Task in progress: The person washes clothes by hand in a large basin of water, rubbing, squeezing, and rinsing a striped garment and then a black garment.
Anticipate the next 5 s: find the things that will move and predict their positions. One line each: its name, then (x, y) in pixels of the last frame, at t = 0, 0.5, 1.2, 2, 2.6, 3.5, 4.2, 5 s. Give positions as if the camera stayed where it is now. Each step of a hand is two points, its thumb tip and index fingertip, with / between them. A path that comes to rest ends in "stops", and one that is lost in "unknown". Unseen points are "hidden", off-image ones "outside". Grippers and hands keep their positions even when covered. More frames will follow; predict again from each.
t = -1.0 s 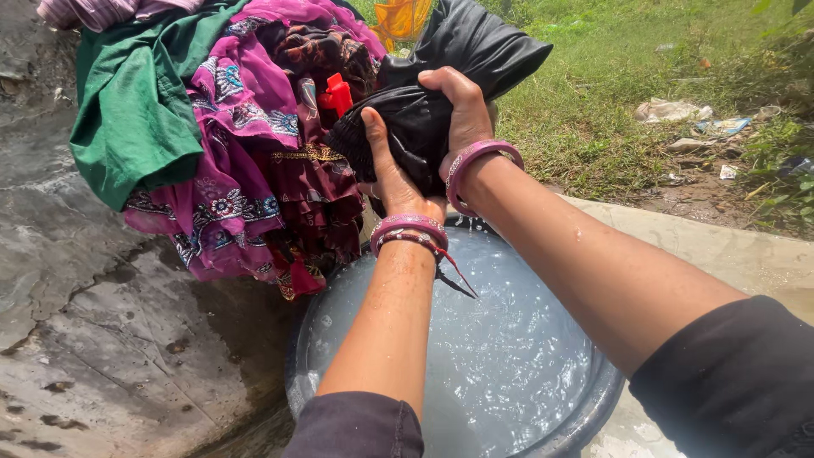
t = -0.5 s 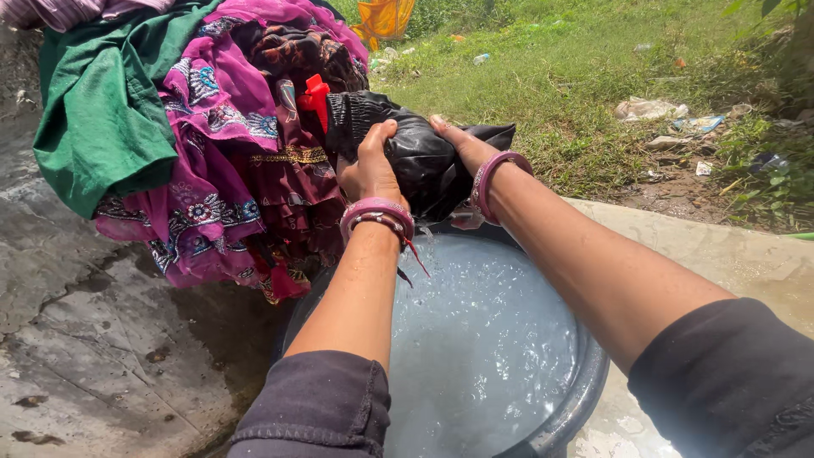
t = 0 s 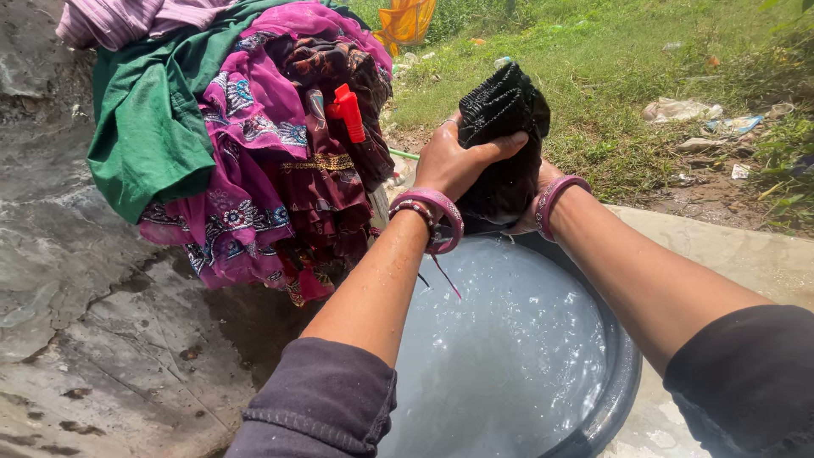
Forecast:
black garment: (504, 146) (497, 225) (475, 256) (469, 270) (433, 277) (420, 274) (399, 270) (444, 261)
left hand: (516, 145)/(493, 121) (457, 174)/(439, 176) (503, 153)/(468, 131) (425, 244)/(424, 233) (435, 274)/(434, 261) (461, 288)/(455, 263) (458, 298)/(457, 290) (446, 306)/(440, 294)
right hand: (505, 134)/(476, 165) (508, 151)/(502, 161) (474, 190)/(478, 167) (476, 213)/(479, 212) (472, 282)/(459, 260) (491, 308)/(469, 274) (483, 303)/(474, 283) (482, 204)/(481, 190)

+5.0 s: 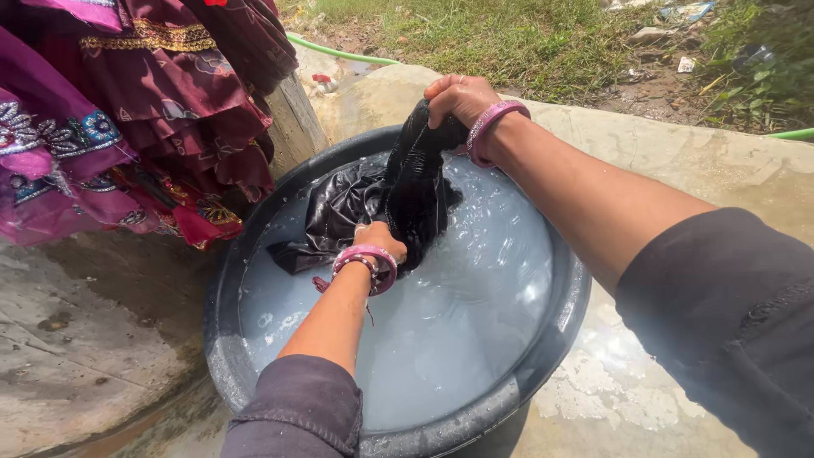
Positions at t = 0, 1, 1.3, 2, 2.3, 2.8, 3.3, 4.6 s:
black garment: (388, 197) (386, 197) (415, 197) (345, 229) (338, 233) (338, 224) (393, 205) (381, 234)
left hand: (392, 251)/(385, 236) (275, 37)/(263, 35) (420, 152)/(380, 82) (404, 260)/(404, 244) (407, 268)/(409, 254) (396, 257)/(390, 230) (405, 190)/(382, 144) (388, 247)/(386, 218)
right hand: (436, 120)/(433, 99) (403, 188)/(402, 144) (451, 82)/(441, 82) (460, 242)/(436, 232) (454, 248)/(439, 238) (461, 241)/(460, 233) (425, 98)/(408, 84) (440, 200)/(422, 203)

